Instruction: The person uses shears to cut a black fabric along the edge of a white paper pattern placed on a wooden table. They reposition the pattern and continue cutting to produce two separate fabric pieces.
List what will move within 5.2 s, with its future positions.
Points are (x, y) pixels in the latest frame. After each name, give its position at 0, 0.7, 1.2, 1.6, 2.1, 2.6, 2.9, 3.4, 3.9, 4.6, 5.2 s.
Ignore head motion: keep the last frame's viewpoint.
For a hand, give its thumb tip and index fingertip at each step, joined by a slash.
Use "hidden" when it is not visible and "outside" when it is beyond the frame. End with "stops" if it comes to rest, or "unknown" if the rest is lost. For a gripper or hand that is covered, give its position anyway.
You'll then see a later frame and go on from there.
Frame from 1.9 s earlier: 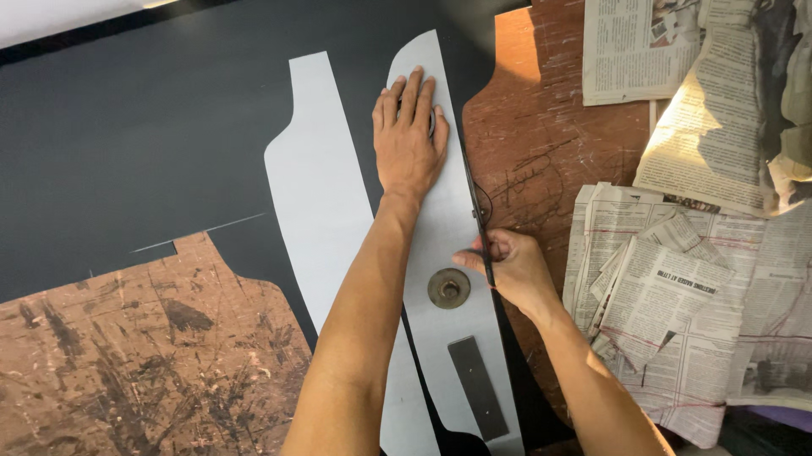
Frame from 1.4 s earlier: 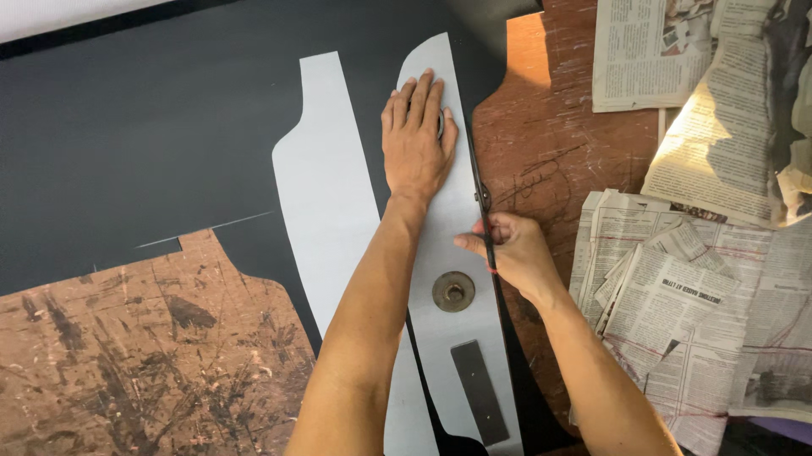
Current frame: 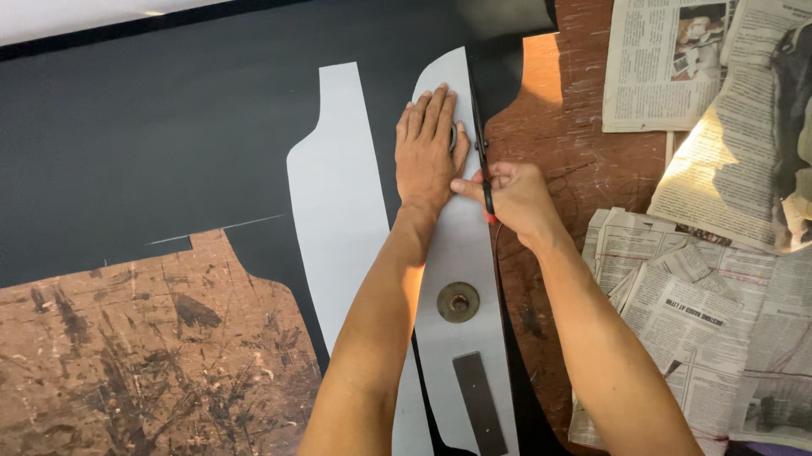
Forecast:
red and black handled shears: (481, 148) (479, 130) (535, 272) (528, 412) outside outside outside outside outside outside outside
flat rectangular metal plate: (480, 404) (480, 404) (480, 404) (480, 404) (480, 404) (480, 404) (480, 404) (481, 404) (491, 377) stops
left hand: (458, 123)/(450, 91) (457, 124)/(449, 93) (460, 122)/(450, 93) (460, 149)/(453, 76) (473, 184)/(471, 141) (460, 337)/(462, 311) (461, 284)/(461, 274) (466, 418)/(495, 408) (471, 396)/(500, 389) (482, 454)/(493, 449) (478, 446)/(494, 448)
right hand: (457, 189)/(474, 189) (453, 165)/(470, 166) (506, 302)/(512, 303) (513, 450)/(522, 437) outside outside outside outside outside outside outside

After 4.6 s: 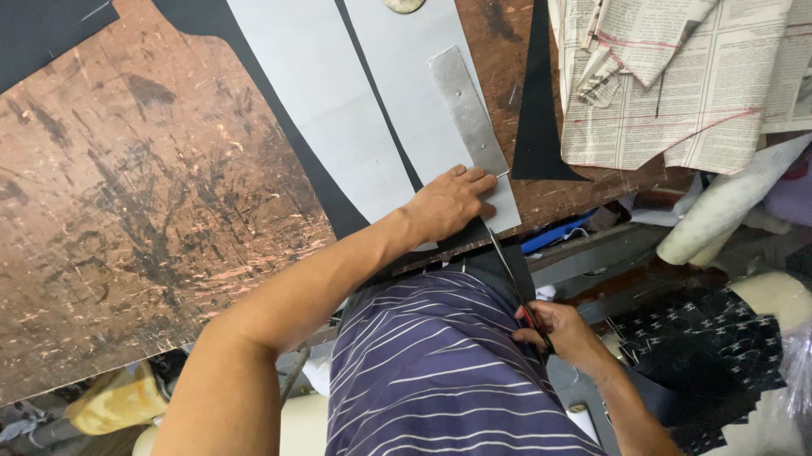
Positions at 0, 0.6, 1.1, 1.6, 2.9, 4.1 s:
red and black handled shears: (514, 281) (515, 286) (511, 273) (507, 264) (523, 242) (535, 228)
left hand: (479, 214)/(492, 212) (473, 207)/(493, 211) (470, 204)/(493, 211) (473, 204)/(490, 211) (458, 194)/(486, 197) (461, 195)/(487, 195)
right hand: (514, 338)/(517, 323) (511, 335)/(515, 319) (508, 327)/(512, 312) (508, 318)/(512, 302) (539, 292)/(537, 276) (559, 272)/(556, 256)

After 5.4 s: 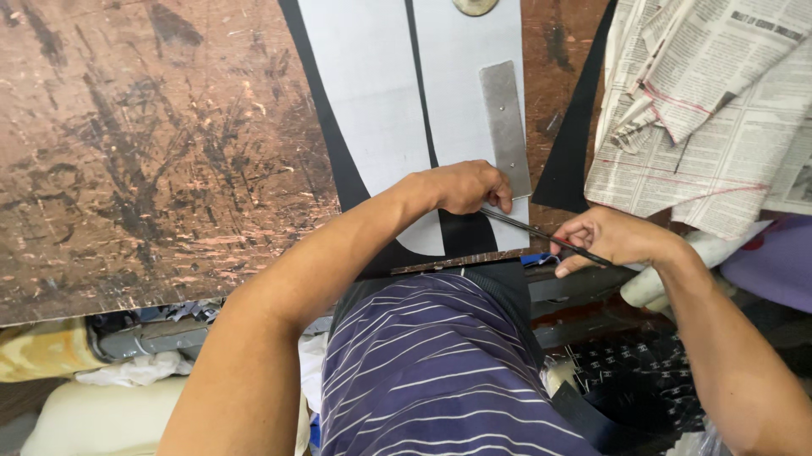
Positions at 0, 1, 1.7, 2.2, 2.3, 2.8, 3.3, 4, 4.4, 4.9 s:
red and black handled shears: (543, 236) (541, 227) (536, 262) (526, 284) (524, 283) (505, 294) (482, 269) (460, 215) (455, 199) (449, 186)
left hand: (478, 201)/(506, 209) (480, 201)/(506, 208) (508, 238)/(512, 218) (516, 244)/(515, 214) (516, 248)/(515, 214) (509, 258)/(513, 215) (511, 245)/(516, 216) (517, 234)/(517, 220) (518, 224)/(518, 216) (516, 224)/(517, 220)
right hand: (560, 277)/(556, 260) (560, 268)/(556, 249) (525, 288)/(527, 272) (505, 297)/(511, 281) (502, 298)/(513, 285) (485, 296)/(497, 289) (476, 289)/(483, 274) (463, 266)/(475, 240) (462, 246)/(466, 227) (436, 238)/(445, 223)

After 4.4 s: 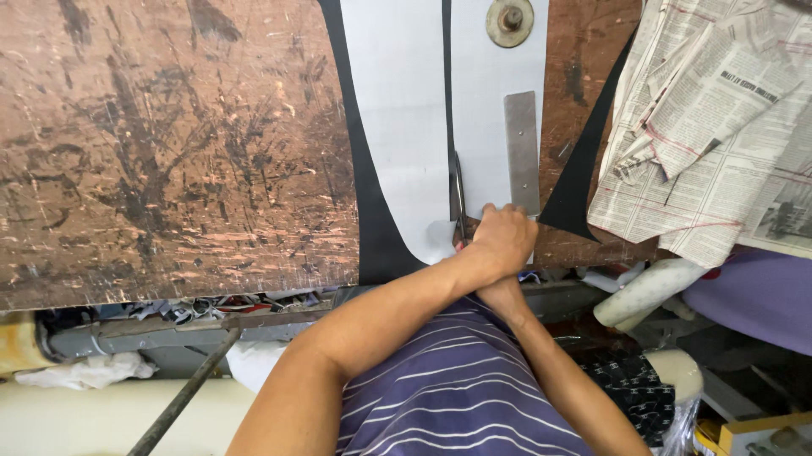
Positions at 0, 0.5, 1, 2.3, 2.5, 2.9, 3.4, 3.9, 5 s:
red and black handled shears: (461, 213) (459, 200) (460, 192) (459, 183) (461, 174) (460, 155) (456, 125) (456, 96) (458, 2)
left hand: (521, 241)/(521, 234) (519, 241)/(519, 237) (516, 241)/(517, 238) (550, 174)/(545, 168) (534, 126)/(532, 101) (525, 123)/(522, 102) (529, 125)/(527, 110) (531, 124)/(529, 106) outside
right hand: (464, 258)/(469, 241) (444, 249)/(452, 236) (442, 248)/(451, 234) (458, 230)/(461, 210) (461, 231)/(461, 229) (454, 211)/(457, 198) (435, 178)/(446, 172) (429, 140)/(443, 144) (424, 71)/(433, 64)

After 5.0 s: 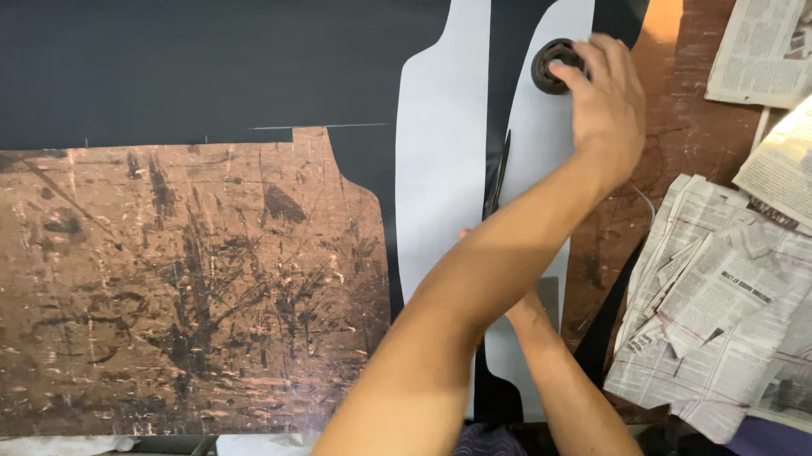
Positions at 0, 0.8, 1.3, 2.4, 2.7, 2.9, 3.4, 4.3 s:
red and black handled shears: (495, 198) (501, 185) (499, 181) (502, 153) (505, 134) (508, 125) (513, 93) (500, 68)
left hand: (612, 111)/(608, 52) (589, 111)/(574, 53) (600, 109)/(591, 50) (588, 116)/(589, 50) (586, 116)/(588, 53) (587, 106)/(588, 49) (575, 121)/(593, 51) (575, 133)/(585, 67)
right hand: (461, 249)/(468, 242) (467, 227)/(478, 229) (465, 221)/(480, 225) (470, 177)/(476, 192) (475, 158)/(479, 175) (478, 146)/(481, 164) (479, 115)/(482, 136) (462, 73)/(459, 95)

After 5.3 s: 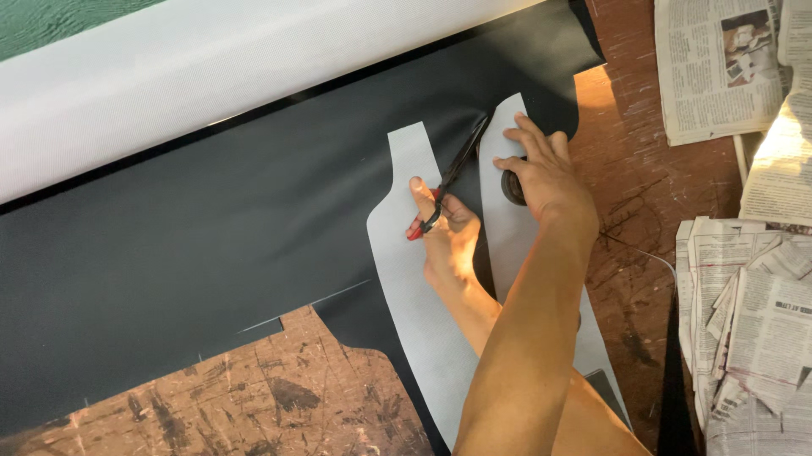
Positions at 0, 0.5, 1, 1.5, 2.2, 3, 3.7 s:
red and black handled shears: (450, 176) (444, 156) (449, 141) (450, 133) (427, 229) (650, 370) (645, 389)
dark round pattern weight: (520, 182) (520, 182) (520, 182) (520, 182) (513, 181) (575, 243) (614, 297)
left hand: (555, 216)/(536, 151) (552, 216)/(536, 152) (551, 215)/(536, 152) (555, 209)/(535, 150) (547, 188)/(533, 129) (586, 253)/(584, 213) (625, 296)/(596, 263)
right hand: (415, 186)/(417, 205) (413, 149)/(412, 173) (413, 134)/(410, 152) (406, 127)/(408, 134) (417, 299)/(416, 278) (633, 420)/(683, 392) outside

